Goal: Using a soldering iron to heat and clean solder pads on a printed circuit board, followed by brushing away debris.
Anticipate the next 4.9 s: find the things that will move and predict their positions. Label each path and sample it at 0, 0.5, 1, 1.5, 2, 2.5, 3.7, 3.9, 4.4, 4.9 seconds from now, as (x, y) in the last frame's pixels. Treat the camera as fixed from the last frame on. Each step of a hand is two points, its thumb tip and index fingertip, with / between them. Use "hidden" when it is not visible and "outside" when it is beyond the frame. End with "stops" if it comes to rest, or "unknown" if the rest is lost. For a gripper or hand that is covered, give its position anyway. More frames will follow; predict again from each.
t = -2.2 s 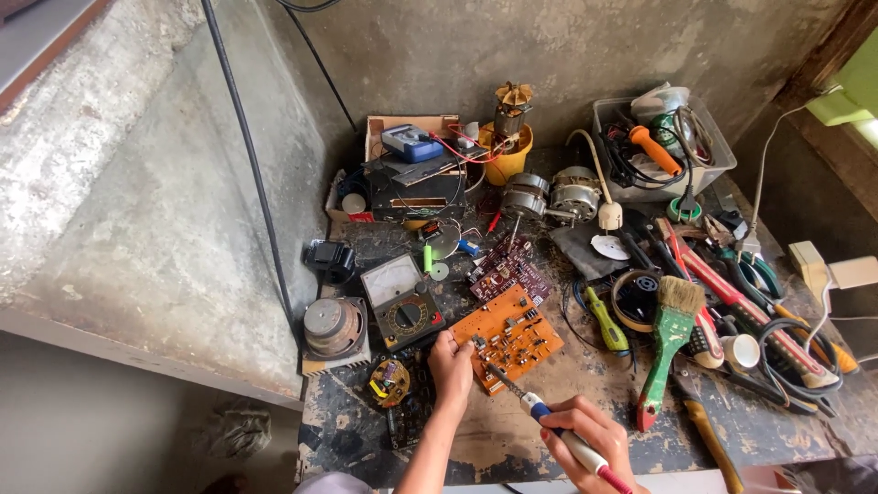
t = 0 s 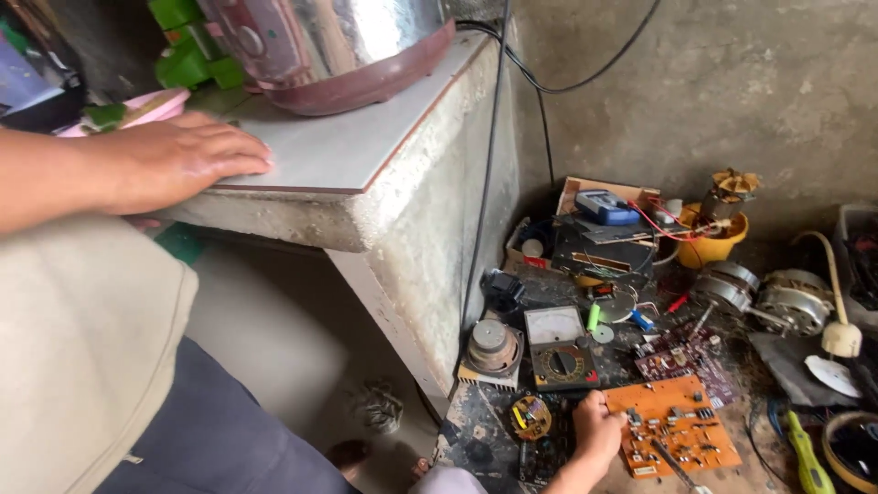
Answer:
blue and white soldering iron: (704, 491) (714, 492) (729, 493) outside outside outside outside stops
orange rectangular circuit board: (668, 427) (658, 408) (623, 378) (653, 391) (685, 444) (672, 440) (682, 436) (678, 438) (675, 436) (666, 430)
left hand: (598, 386)/(594, 378) (241, 168)/(286, 165) (426, 265)/(443, 255) (601, 382)/(593, 368) (632, 426)/(623, 407) (626, 422)/(611, 400) (631, 430)/(619, 390) (630, 432)/(617, 396) (629, 420)/(618, 395) (621, 418)/(599, 390)
right hand: (623, 476)/(606, 461) (626, 410)/(610, 399) unknown

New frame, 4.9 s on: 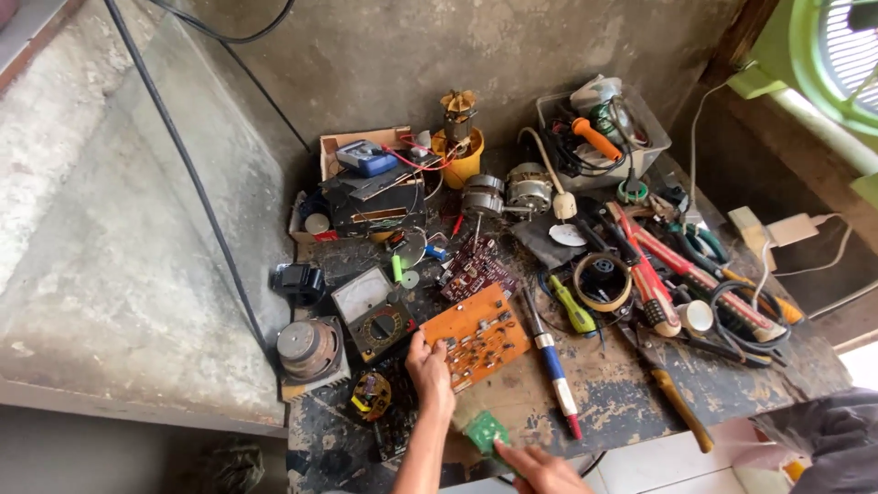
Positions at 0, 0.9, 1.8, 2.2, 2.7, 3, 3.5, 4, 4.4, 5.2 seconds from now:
orange rectangular circuit board: (475, 339) (468, 341) (498, 355) stops
green paintbrush with red tip: (494, 440) (526, 356) (543, 318) (438, 283) (370, 368) (492, 333) (506, 354) (513, 357) (494, 358) (712, 362)
small round circuit board: (370, 395) (370, 395) (370, 395) (373, 400) (381, 392) (420, 342) (454, 343) (452, 339) (445, 339) (517, 346)
left hand: (442, 348)/(419, 332) (442, 346)/(424, 332) (422, 333)/(429, 346) (366, 363)/(358, 360) (379, 382)/(370, 387) (424, 343)/(408, 337) (457, 337)/(451, 324) (431, 322)/(445, 303) (420, 324)/(447, 312) (493, 326)/(515, 316)
right hand: (519, 469)/(499, 428) (539, 408)/(520, 371) (560, 325)/(560, 311) (462, 285)/(469, 277) (411, 377)/(426, 366) (527, 304)/(534, 321) (539, 384)/(533, 377) (544, 390)/(541, 394) (524, 391)/(523, 389) (670, 392)/(654, 383)

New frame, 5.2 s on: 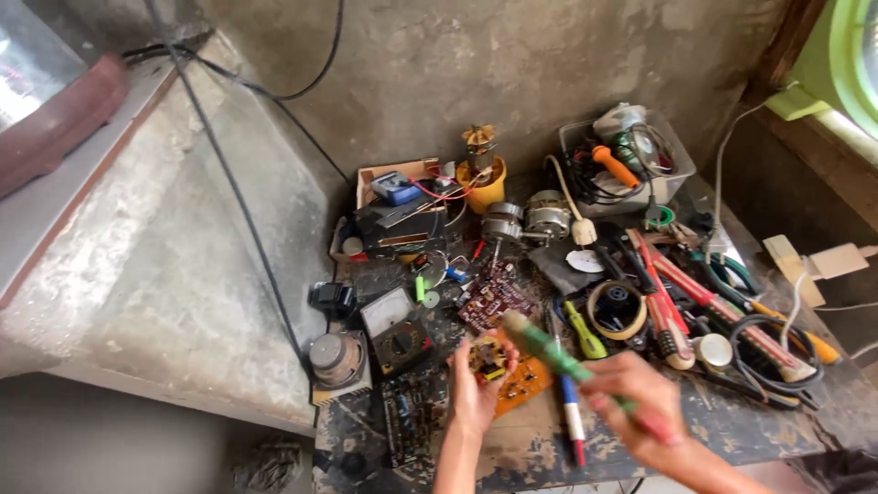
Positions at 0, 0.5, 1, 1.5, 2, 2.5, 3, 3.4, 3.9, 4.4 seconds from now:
green paintbrush with red tip: (565, 364) (583, 384) (576, 361) (568, 379) (560, 373) (576, 360) (557, 391) (550, 392) (558, 382) (586, 370)
small round circuit board: (487, 360) (508, 351) (515, 345) (498, 351) (496, 351) (502, 355) (493, 361) (497, 366) (516, 372) (502, 376)
left hand: (467, 341)/(491, 332) (489, 335)/(511, 323) (515, 344)/(504, 322) (470, 336)/(497, 327) (502, 358)/(484, 331) (477, 344)/(497, 337) (470, 353)/(484, 342) (476, 355)/(497, 348) (497, 349)/(521, 352) (484, 353)/(510, 356)
right hand: (599, 404)/(589, 396) (621, 419)/(608, 417) (611, 403)/(599, 397) (613, 412)/(595, 415) (598, 415)/(589, 406) (612, 409)/(594, 406) (609, 410)/(596, 423) (595, 429)/(582, 428) (604, 413)/(595, 415) (616, 402)/(608, 399)

